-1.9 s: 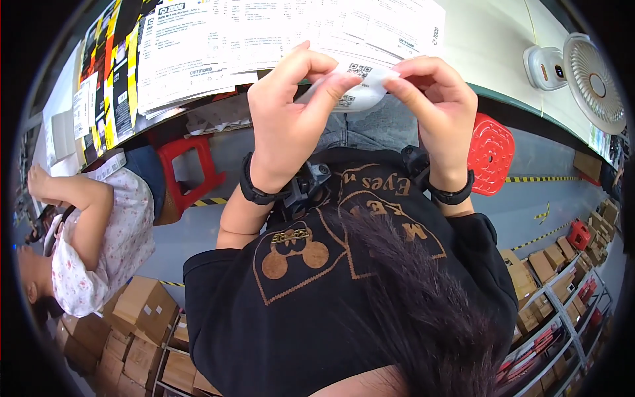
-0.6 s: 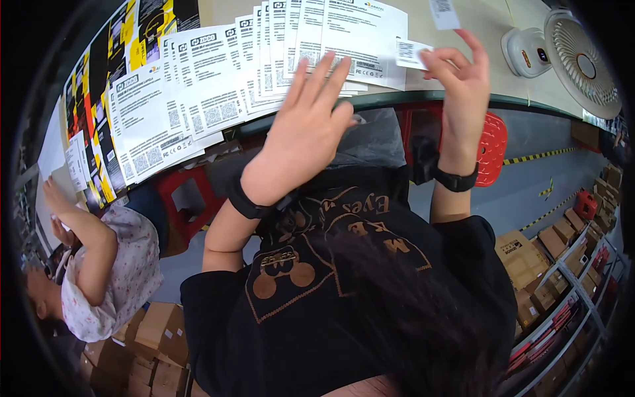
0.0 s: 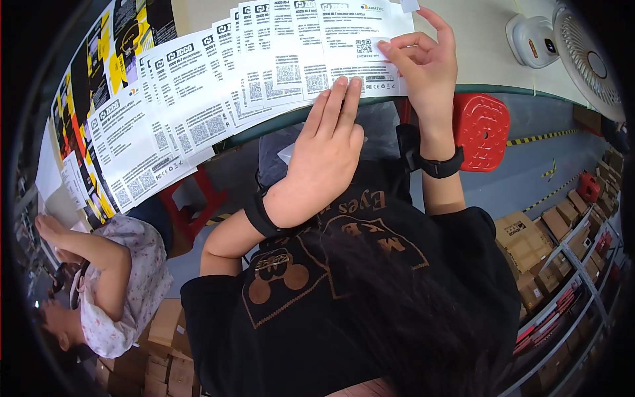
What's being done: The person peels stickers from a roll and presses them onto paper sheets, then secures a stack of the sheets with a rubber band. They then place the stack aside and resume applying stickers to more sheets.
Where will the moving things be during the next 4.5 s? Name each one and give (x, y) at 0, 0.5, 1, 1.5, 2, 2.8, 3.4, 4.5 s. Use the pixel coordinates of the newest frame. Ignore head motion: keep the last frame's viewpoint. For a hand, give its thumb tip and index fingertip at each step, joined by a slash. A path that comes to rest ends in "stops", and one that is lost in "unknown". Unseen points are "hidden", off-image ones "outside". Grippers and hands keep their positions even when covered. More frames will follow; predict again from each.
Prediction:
QR sticker backing strip: (356, 127) (354, 129) (346, 127) (339, 125) (333, 124) (324, 124) (317, 125) (318, 112)
white printed sheet: (367, 50) (365, 48) (421, 39) (418, 39) (446, 43) stops
white printed sheet: hidden (310, 37) (344, 48) (342, 50) (344, 48) (344, 53) (377, 47) (399, 43)
white printed sheet: hidden hidden hidden hidden (284, 45) (284, 45) (311, 51) (311, 53)
QR code sticker: (409, 5) (411, 8) (413, 11) (409, 10) (364, 48) (346, 51) hidden hidden
QR code sticker: (367, 48) (361, 46) (393, 41) (419, 40) hidden hidden hidden (453, 42)
left hand: (348, 141)/(341, 138) (337, 131)/(327, 131) (321, 133)/(314, 132) (318, 132)/(311, 136) (318, 134)/(311, 135) (319, 136)/(312, 135) (299, 132)/(292, 133) (323, 115)/(310, 103)
right hand: (379, 49)/(405, 22) (376, 63)/(399, 23) (409, 45)/(413, 27) (422, 48)/(425, 19) (380, 46)/(382, 37) (357, 57)/(362, 36) (371, 68)/(364, 29) (374, 74)/(381, 52)

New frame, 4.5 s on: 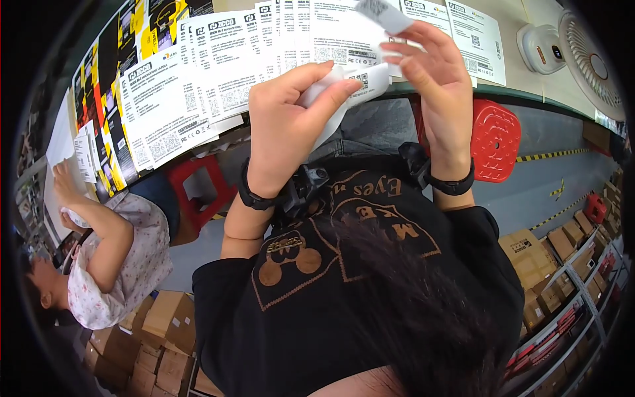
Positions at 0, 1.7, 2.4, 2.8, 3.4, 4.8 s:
QR sticker backing strip: (347, 87) (350, 116) (350, 116) (351, 119) (348, 123) (321, 94)
white printed sheet: (345, 30) (344, 37) (384, 15) stops
white printed sheet: hidden (305, 38) (330, 42) (330, 44) (340, 46) hidden
white printed sheet: hidden hidden hidden hidden (294, 41) (326, 40)
QR code sticker: (382, 14) hidden (342, 39) (340, 40) hidden hidden
left hand: (352, 90)/(340, 80) (331, 122)/(329, 122) (340, 125)/(325, 135) (335, 129)/(332, 130) (329, 130)/(327, 132) (327, 74)/(317, 60)
right hand: (404, 53)/(410, 35) (347, 33)/(341, 1) (357, 33)/(361, 32) (354, 33)/(360, 31) (339, 59)/(334, 26) (370, 89)/(387, 29)

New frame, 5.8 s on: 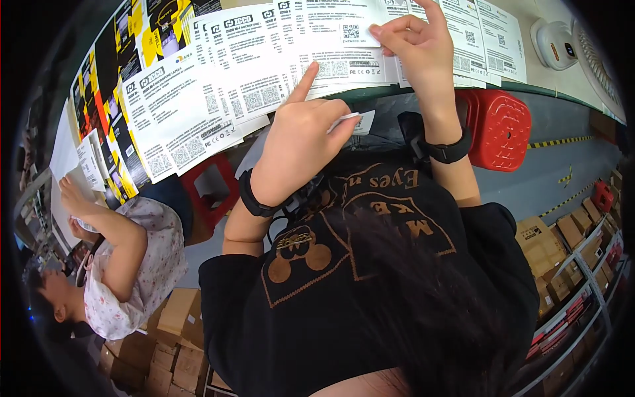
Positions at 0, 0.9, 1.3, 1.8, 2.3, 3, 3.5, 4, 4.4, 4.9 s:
QR sticker backing strip: (359, 121) (357, 126) (356, 126) (351, 125) (339, 129) (326, 100) (324, 103) (337, 108) (349, 114) (344, 120)
white printed sheet: (347, 42) (386, 40) (374, 12) stops
white printed sheet: hidden (328, 43) (328, 46) (324, 46) (326, 45) (412, 26) stops
white printed sheet: hidden hidden hidden hidden (291, 48) (308, 41) (308, 41) (320, 48) (334, 48) (337, 51)
QR code sticker: hidden hidden hidden hidden hidden (328, 92) (355, 14) hidden hidden hidden
QR code sticker: hidden hidden hidden hidden hidden hidden (328, 91) (356, 33) (339, 41) hidden
left hand: (355, 115)/(342, 117) (349, 121)/(333, 132) (346, 123)/(337, 127) (343, 121)/(330, 129) (331, 123)/(317, 133) (343, 106)/(333, 82) (328, 89)/(316, 67) (335, 108)/(321, 115) (350, 115)/(334, 123) (344, 125)/(330, 132)
right hand: (373, 31)/outside (386, 42)/(388, 8) (361, 26)/(361, 24) (344, 35)/(354, 23) (344, 59)/(328, 33) (359, 79)/(353, 61) (357, 89)/(367, 26) (375, 37)/(398, 3) (356, 39)/(381, 5) (344, 57)/(336, 8)

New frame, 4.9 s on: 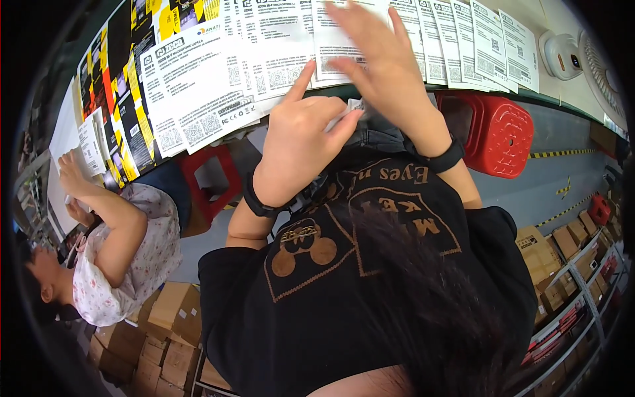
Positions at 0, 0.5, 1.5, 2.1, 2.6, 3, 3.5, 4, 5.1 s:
QR sticker backing strip: (354, 106) (387, 113) hidden (377, 108) (339, 91) (359, 88) (353, 97) (327, 115) hidden
white printed sheet: (352, 40) (395, 39) (409, 26) stops
white printed sheet: hidden (364, 41) (372, 40) (372, 40) (380, 13) stops
QR code sticker: hidden hidden hidden hidden (362, 77) (416, 40) (404, 18) hidden hidden
QR code sticker: hidden hidden hidden hidden (363, 110) (366, 83) (356, 91) (354, 27) (307, 38)
left hand: (355, 112)/(340, 117) (383, 119)/(364, 124) (377, 116)/(362, 124) (371, 116)/(356, 120) (354, 76)/(336, 64) (376, 100)/(359, 89) (370, 97)/(362, 69) (311, 109)/(297, 107) unknown
right hand: (358, 46)/outside (386, 62)/(381, 18) (392, 37)/(399, 40) (391, 57)/(393, 31) (389, 85)/(377, 69) (434, 63)/(433, 41) (392, 101)/(455, 42) (391, 35)/outside (321, 41)/(334, 7)

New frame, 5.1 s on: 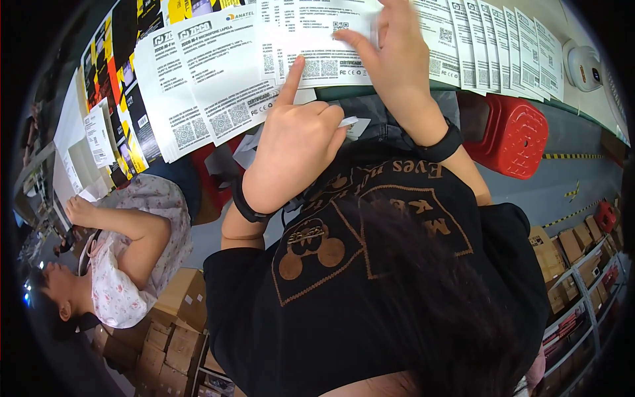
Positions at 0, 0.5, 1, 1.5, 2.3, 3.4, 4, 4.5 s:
QR sticker backing strip: hidden (342, 126) (347, 135) (348, 135) (351, 135) (351, 102) (352, 112) (349, 110)
white printed sheet: (337, 40) (367, 37) (393, 18) stops
white printed sheet: hidden (310, 36) (334, 45) (335, 47) (340, 43) (404, 71) stops
QR code sticker: hidden hidden hidden hidden hidden (456, 20) (407, 9) hidden
QR code sticker: hidden hidden hidden hidden hidden (387, 93) (364, 95) (361, 4)
right hand: (356, 35)/outside (374, 63)/(371, 7) (376, 34)/(374, 30) (365, 41)/(368, 39) (353, 57)/(349, 21) (422, 77)/(446, 21) (389, 85)/(417, 14) (387, 7)/outside

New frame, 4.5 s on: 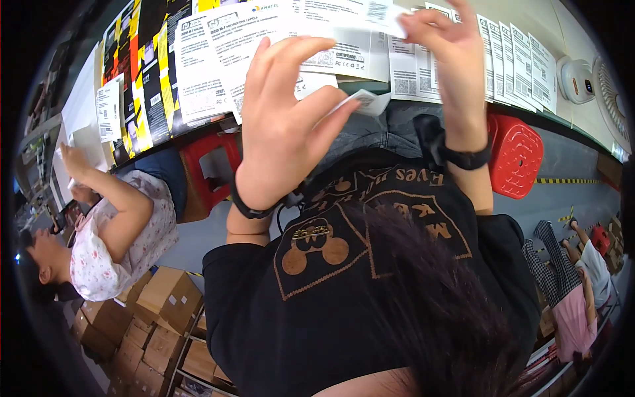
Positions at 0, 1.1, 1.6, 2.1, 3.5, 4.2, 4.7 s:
QR sticker backing strip: (365, 102) (343, 107) (347, 109) (341, 106) hidden hidden hidden
white printed sheet: (347, 42) (352, 42) (353, 45) (347, 44) (399, 39) (433, 32) (433, 32)
white printed sheet: hidden hidden hidden hidden (370, 39) (392, 48) (392, 47)
white printed sheet: (243, 52) (263, 59) (269, 63) (262, 60) (302, 49) stops
QR code sticker: (382, 15) (356, 35) (358, 36) (350, 35) hidden hidden hidden
left hand: (342, 99)/(322, 95) (328, 102)/(317, 103) (328, 106)/(320, 105) (324, 101)/(313, 100) (355, 101)/(356, 96) (368, 105)/(365, 98) (368, 105)/(361, 99)
right hand: (404, 19)/outside (383, 40)/outside (390, 44)/outside (362, 40)/(381, 2) (389, 71)/(373, 33) (414, 50)/(417, 54) (400, 50)/(410, 58)

